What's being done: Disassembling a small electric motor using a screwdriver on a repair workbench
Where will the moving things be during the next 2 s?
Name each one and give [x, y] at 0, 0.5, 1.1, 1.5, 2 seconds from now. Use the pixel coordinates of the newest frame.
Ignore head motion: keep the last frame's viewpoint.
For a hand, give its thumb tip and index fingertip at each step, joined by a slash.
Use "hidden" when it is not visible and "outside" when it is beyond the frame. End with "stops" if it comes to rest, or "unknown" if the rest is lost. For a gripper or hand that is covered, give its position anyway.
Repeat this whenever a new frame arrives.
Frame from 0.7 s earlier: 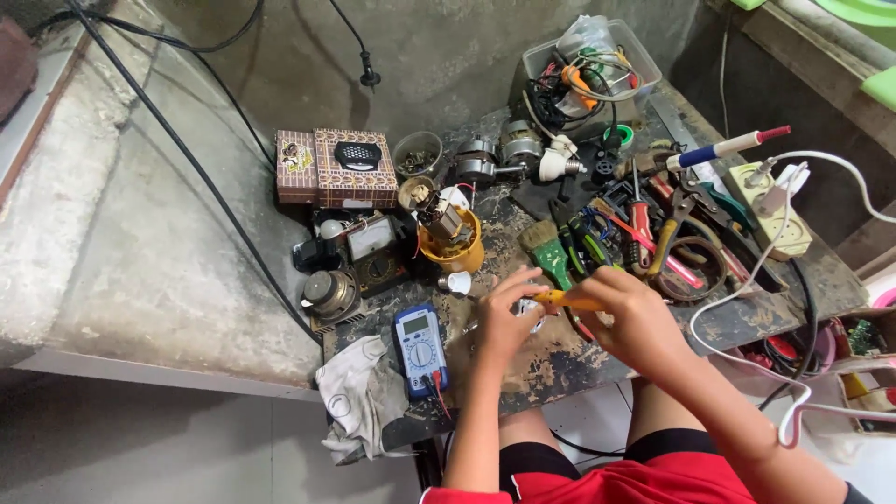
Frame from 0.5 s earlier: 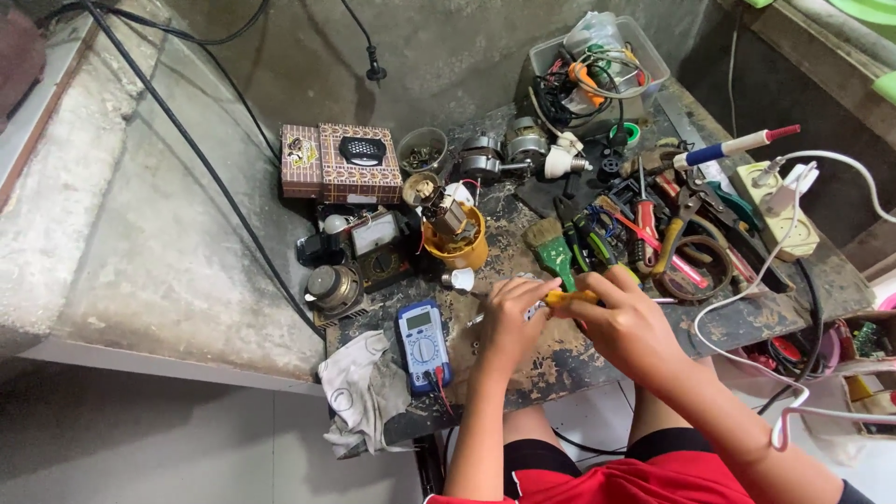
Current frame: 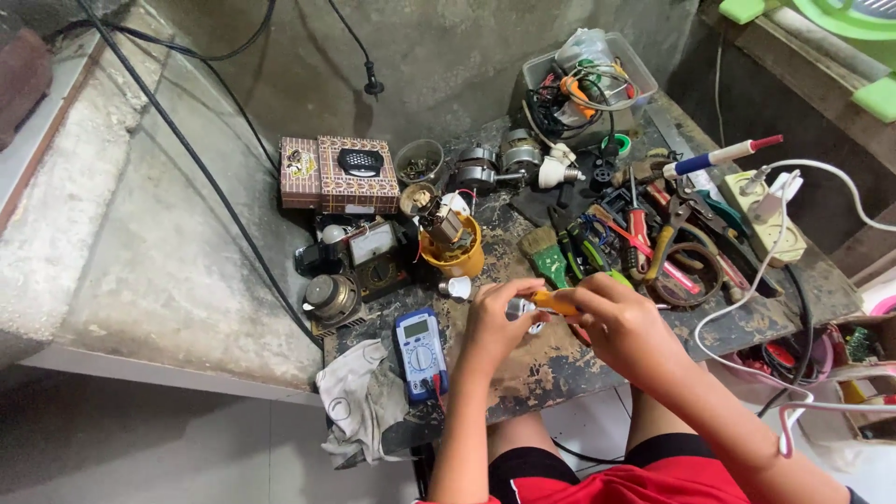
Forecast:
yellow-handled screwdriver: [553, 302] [569, 284] [582, 269] [580, 284] [579, 310]
small silver electric motor: [524, 309] [526, 296] [529, 283] [530, 300] [523, 310]
left hand: [541, 318]/[540, 289] [560, 289]/[567, 278] [531, 303]/[506, 278] [528, 324]/[509, 296] [515, 336]/[503, 311]
right hand: [568, 309]/[558, 303] [583, 302]/[569, 299] [590, 283]/[593, 264] [596, 295]/[594, 278] [596, 323]/[598, 309]

